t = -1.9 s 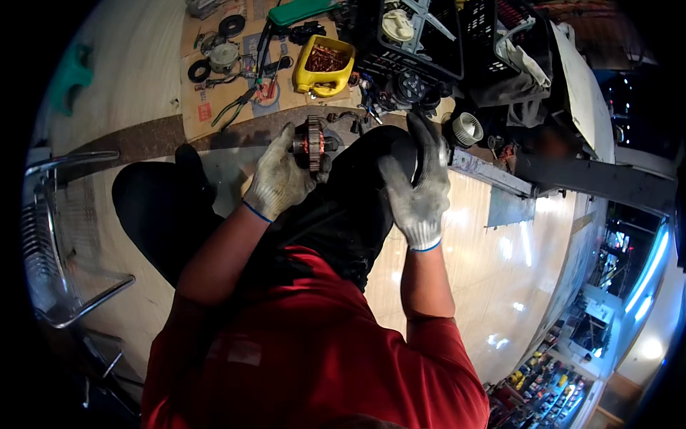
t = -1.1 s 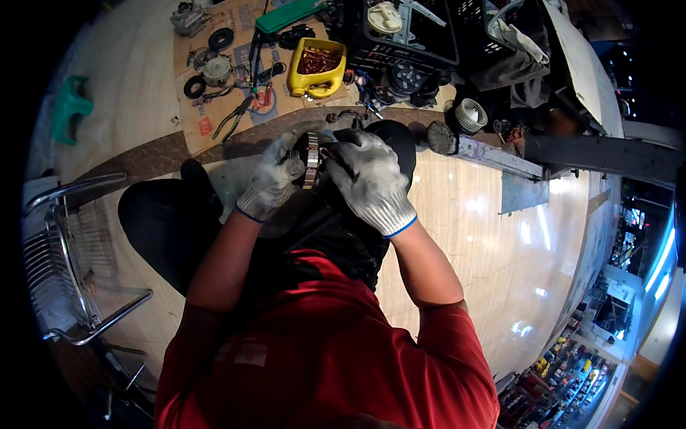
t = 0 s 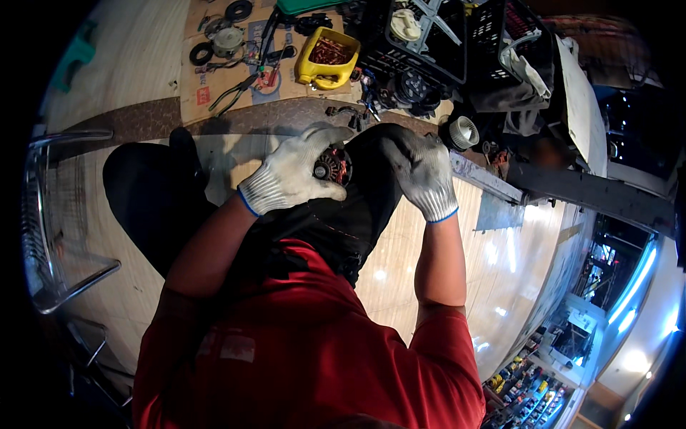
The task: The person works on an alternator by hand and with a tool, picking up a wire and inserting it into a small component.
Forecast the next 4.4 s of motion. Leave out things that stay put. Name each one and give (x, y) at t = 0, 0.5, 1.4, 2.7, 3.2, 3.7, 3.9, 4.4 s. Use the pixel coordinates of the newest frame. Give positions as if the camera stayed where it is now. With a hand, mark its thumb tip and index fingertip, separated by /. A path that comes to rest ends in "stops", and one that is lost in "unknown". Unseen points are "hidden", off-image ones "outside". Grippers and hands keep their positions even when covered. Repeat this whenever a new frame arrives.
copper-wound motor rotor: (331, 166) (299, 142) (299, 133) (327, 149) (299, 135) (264, 117) (279, 120) (281, 127)
thin copper wire: (368, 153) (368, 150) (320, 187) (355, 138) (367, 143) (371, 142) (401, 164) (352, 229)
left hand: (341, 193)/(345, 134) (289, 115)/(320, 116) (286, 107)/(323, 113) (341, 172)/(334, 126) (288, 112)/(309, 108) (253, 94)/(279, 91) (266, 95)/(292, 97) (273, 109)/(294, 103)
right hand: (385, 143)/(387, 134) (417, 169)/(418, 160) (505, 198)/(525, 182) (370, 143)/(374, 132) (402, 157)/(407, 147) (518, 215)/(520, 218) (547, 240)/(548, 242) (561, 242)/(572, 240)

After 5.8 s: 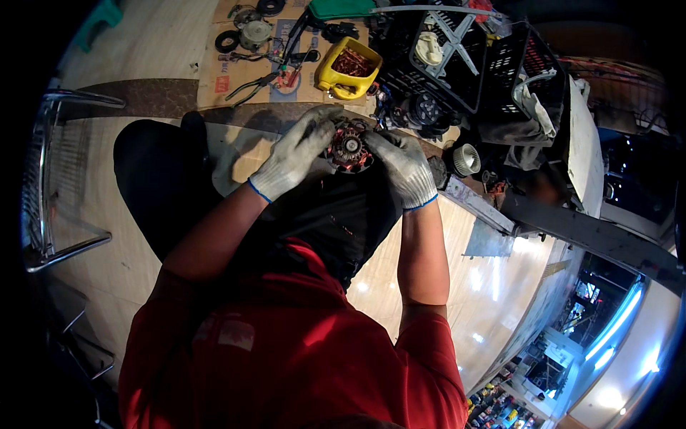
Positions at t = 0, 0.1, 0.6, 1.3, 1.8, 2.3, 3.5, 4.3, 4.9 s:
copper-wound motor rotor: (348, 145) (349, 142) (338, 131) (341, 148) (324, 127) (324, 134) (306, 135) (334, 131) (338, 141)
thin copper wire: (341, 223) (332, 225) (350, 188) (375, 138) (384, 153) hidden (377, 143) (378, 131) (380, 115)
left hand: (336, 142)/(334, 116) (333, 139)/(337, 122) (317, 114)/(333, 115) (334, 132)/(341, 132) (305, 110)/(322, 110) (308, 115)/(329, 118) (294, 116)/(317, 119) (316, 116)/(329, 111) (319, 122)/(328, 116)
right hand: (368, 143)/(360, 139) (368, 138)/(361, 134) (355, 154)/(366, 114) (388, 147)/(394, 140) (429, 176)/(436, 166) (358, 146)/(369, 130) (546, 284)/(557, 282) (352, 148)/(357, 121) (398, 114)/(402, 101)

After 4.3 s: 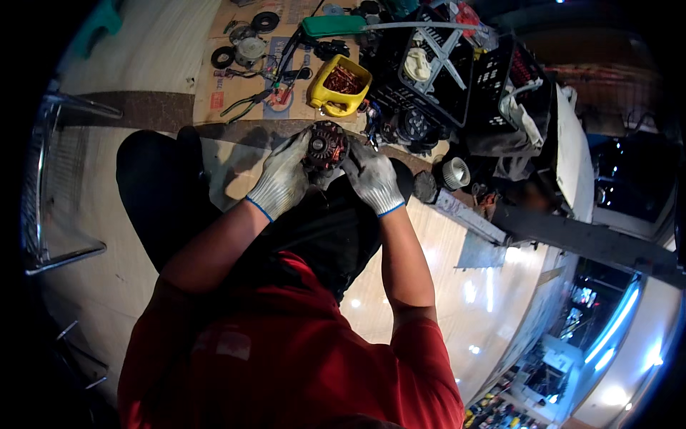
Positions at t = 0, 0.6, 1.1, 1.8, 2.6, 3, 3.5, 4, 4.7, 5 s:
copper-wound motor rotor: (325, 147) (329, 156) (317, 137) (303, 133) (305, 150) (310, 151) (321, 148) (322, 148) (313, 137) (309, 136)
thin copper wire: (367, 146) (368, 130) (374, 162) (358, 135) (307, 226) (337, 238) (337, 229) (355, 133) (338, 137) (331, 139)
left hand: (307, 132)/(319, 127) (310, 138)/(318, 132) (294, 127)/(314, 124) (285, 119)/(307, 125) (293, 133)/(313, 135) (292, 135)/(312, 140) (301, 134)/(317, 130) (303, 137)/(310, 128) (288, 130)/(311, 126) (285, 125)/(310, 123)
right hand: (342, 163)/(347, 136) (386, 128)/(390, 116) (426, 185)/(435, 169) (392, 157)/(393, 147) (532, 264)/(538, 265) (431, 209)/(463, 182) (336, 163)/(339, 142) (363, 137)/(370, 128) (349, 158)/(375, 107) (332, 145)/(335, 129)

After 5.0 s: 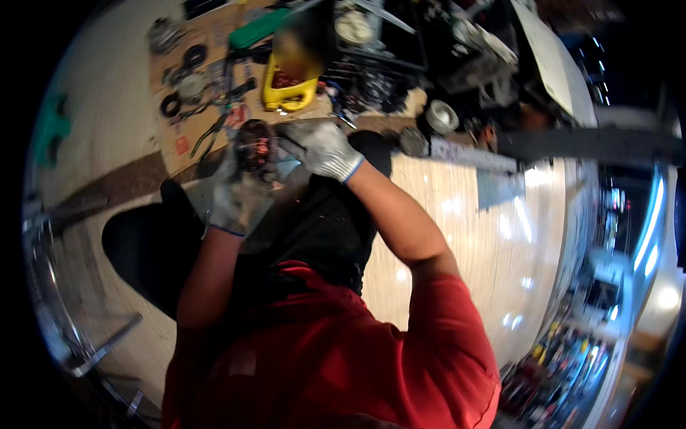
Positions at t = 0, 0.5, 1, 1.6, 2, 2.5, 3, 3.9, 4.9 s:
copper-wound motor rotor: (256, 148) (232, 148) (255, 155) (266, 160) (263, 162) (260, 149) (271, 153) (259, 150) (257, 160)
thin copper wire: (281, 139) (315, 216) (378, 173) (342, 226) (333, 221) (315, 183) (291, 129) hidden (391, 173)
left hand: (228, 149)/(252, 135) (219, 145)/(242, 143) (237, 150)/(255, 152) (237, 154)/(257, 143) (240, 154)/(260, 146) (236, 149)/(258, 138) (247, 149)/(255, 140) (232, 152)/(254, 140) (240, 155)/(263, 153)
right hand: (283, 145)/(280, 128) (444, 132)/(448, 127) (532, 212)/(535, 215) (483, 190)/(500, 171) (287, 146)/(296, 98) (280, 146)/(277, 130) (305, 130)/(312, 119) (280, 157)/(278, 126) (564, 215)/(568, 218)

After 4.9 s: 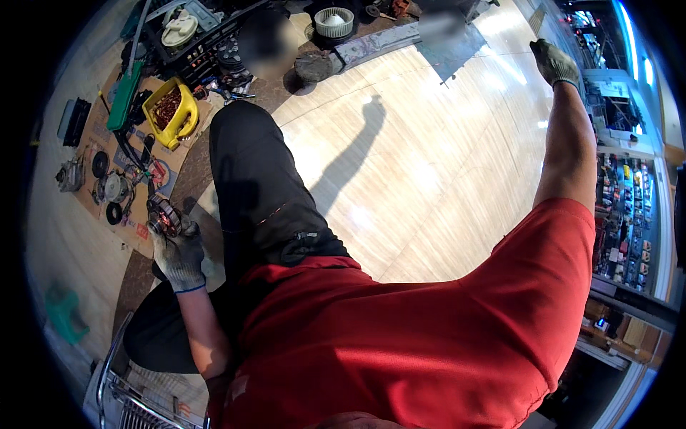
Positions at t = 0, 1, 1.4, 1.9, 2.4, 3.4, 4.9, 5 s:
copper-wound motor rotor: (164, 217) (170, 209) (169, 211) (181, 213) (164, 214) (150, 221) (168, 223) (169, 218)
thin copper wire: (311, 110) (196, 192) (190, 195) (179, 168) hidden hidden (272, 209) (258, 221)
left hand: (151, 225)/(163, 208) (154, 222)/(158, 204) (154, 224)/(159, 202) (162, 218)/(164, 205) (148, 227)/(152, 206) (138, 233)/(147, 217) (151, 235)/(160, 216) (151, 228)/(161, 208)
right hand: (532, 43)/(540, 46) (207, 192)/(201, 184) (198, 201)/(199, 186) (182, 157)/(185, 143) (187, 196)/(146, 161) (336, 14)/(335, 5) (452, 87)/(462, 76) (411, 75)/(416, 63)

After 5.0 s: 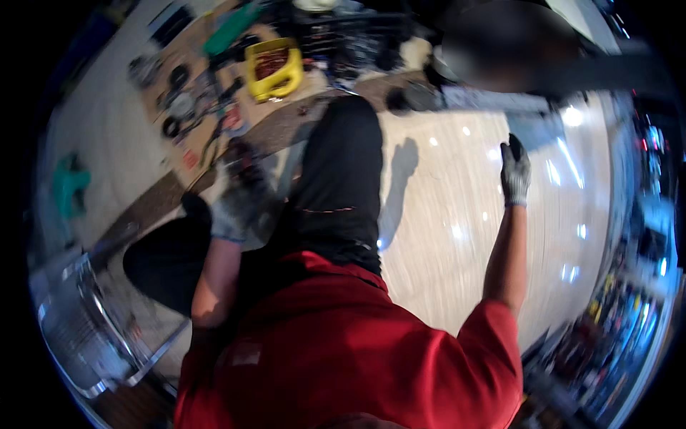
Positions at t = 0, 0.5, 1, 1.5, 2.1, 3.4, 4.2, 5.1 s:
copper-wound motor rotor: (242, 164) (251, 156) (241, 151) (263, 153) (235, 154) (243, 162) (254, 163) (248, 148)
thin copper wire: (327, 210) (298, 174) (267, 134) (275, 109) hidden (405, 131) hidden (259, 127)
left hand: (219, 164)/(239, 151) (228, 159)/(240, 142) (221, 158)/(231, 143) (240, 159)/(245, 146) (213, 159)/(229, 142) (224, 166)/(245, 148) (235, 159)/(254, 146) (228, 153)/(236, 142)
right hand: (504, 148)/(511, 138) (273, 156)/(259, 122) (278, 144)/(274, 131) (275, 94)/(278, 83) (266, 146)/(239, 107) (616, 159)/(619, 164) (248, 157)/(247, 88) (269, 144)/(277, 132)

